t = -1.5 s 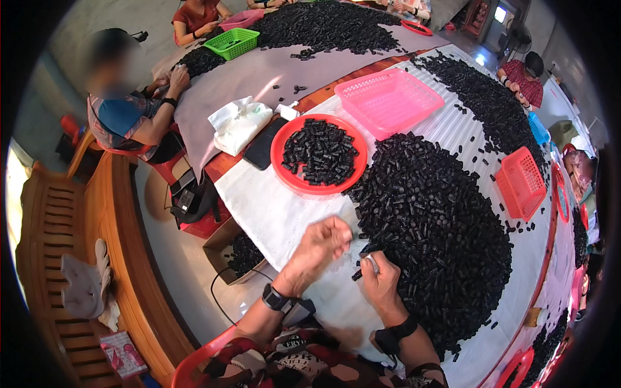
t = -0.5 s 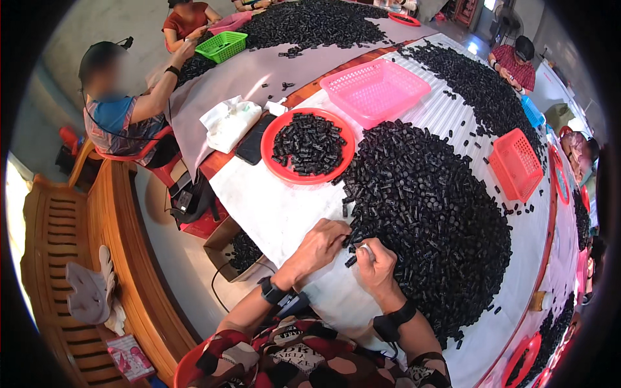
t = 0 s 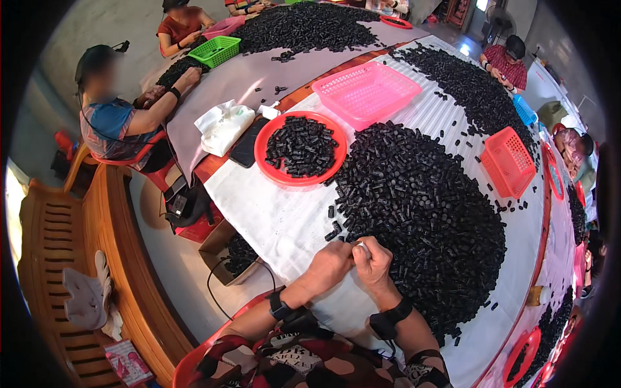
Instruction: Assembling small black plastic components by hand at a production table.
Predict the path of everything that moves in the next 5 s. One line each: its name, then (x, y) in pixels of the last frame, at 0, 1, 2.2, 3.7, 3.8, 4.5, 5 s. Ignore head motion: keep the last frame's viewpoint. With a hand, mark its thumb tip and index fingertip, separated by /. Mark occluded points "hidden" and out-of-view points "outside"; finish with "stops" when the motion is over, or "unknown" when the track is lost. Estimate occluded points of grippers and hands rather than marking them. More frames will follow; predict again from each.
left hand: (352, 258)/(350, 252) (334, 235)/(350, 235) (334, 236)/(346, 234) stops

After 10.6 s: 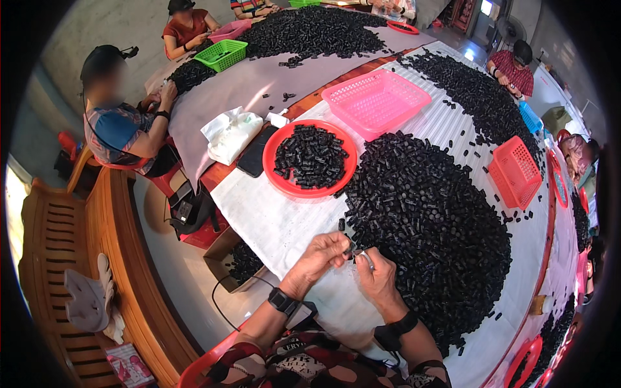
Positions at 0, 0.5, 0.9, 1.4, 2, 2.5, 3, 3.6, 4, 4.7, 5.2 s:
small black plastic component: hidden hidden (340, 226) (348, 249) (353, 254) (356, 262) (350, 253) stops
left hand: (345, 239)/(349, 245) (335, 215)/(329, 210) (345, 231)/(336, 224) (341, 241)/(353, 242) (346, 250)/(354, 248) (353, 257)/(355, 255) (346, 249)/(355, 245) stops

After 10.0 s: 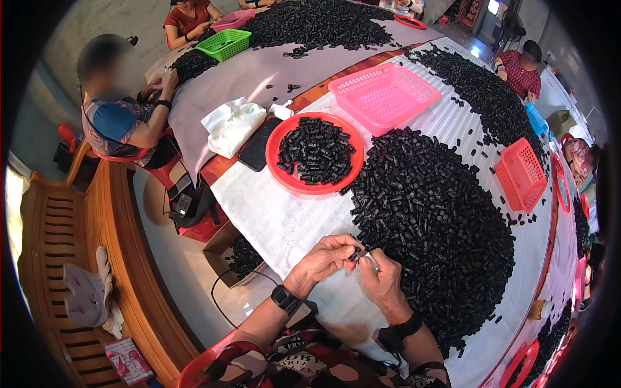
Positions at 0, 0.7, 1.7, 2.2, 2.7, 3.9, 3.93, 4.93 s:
small metal hand tool: (372, 260) (371, 260) (372, 260) (369, 261) (372, 261) (353, 263) (356, 259) (374, 262)
small black plastic component: hidden hidden hidden hidden hidden (342, 244) (342, 245) (355, 252)
right hand: (362, 259)/(367, 263) (362, 258)/(368, 262) (363, 257)/(368, 261) (360, 259)/(366, 263) (365, 258)/(366, 258) (354, 268)/(354, 278) (356, 264)/(356, 274) (366, 260)/(367, 260)

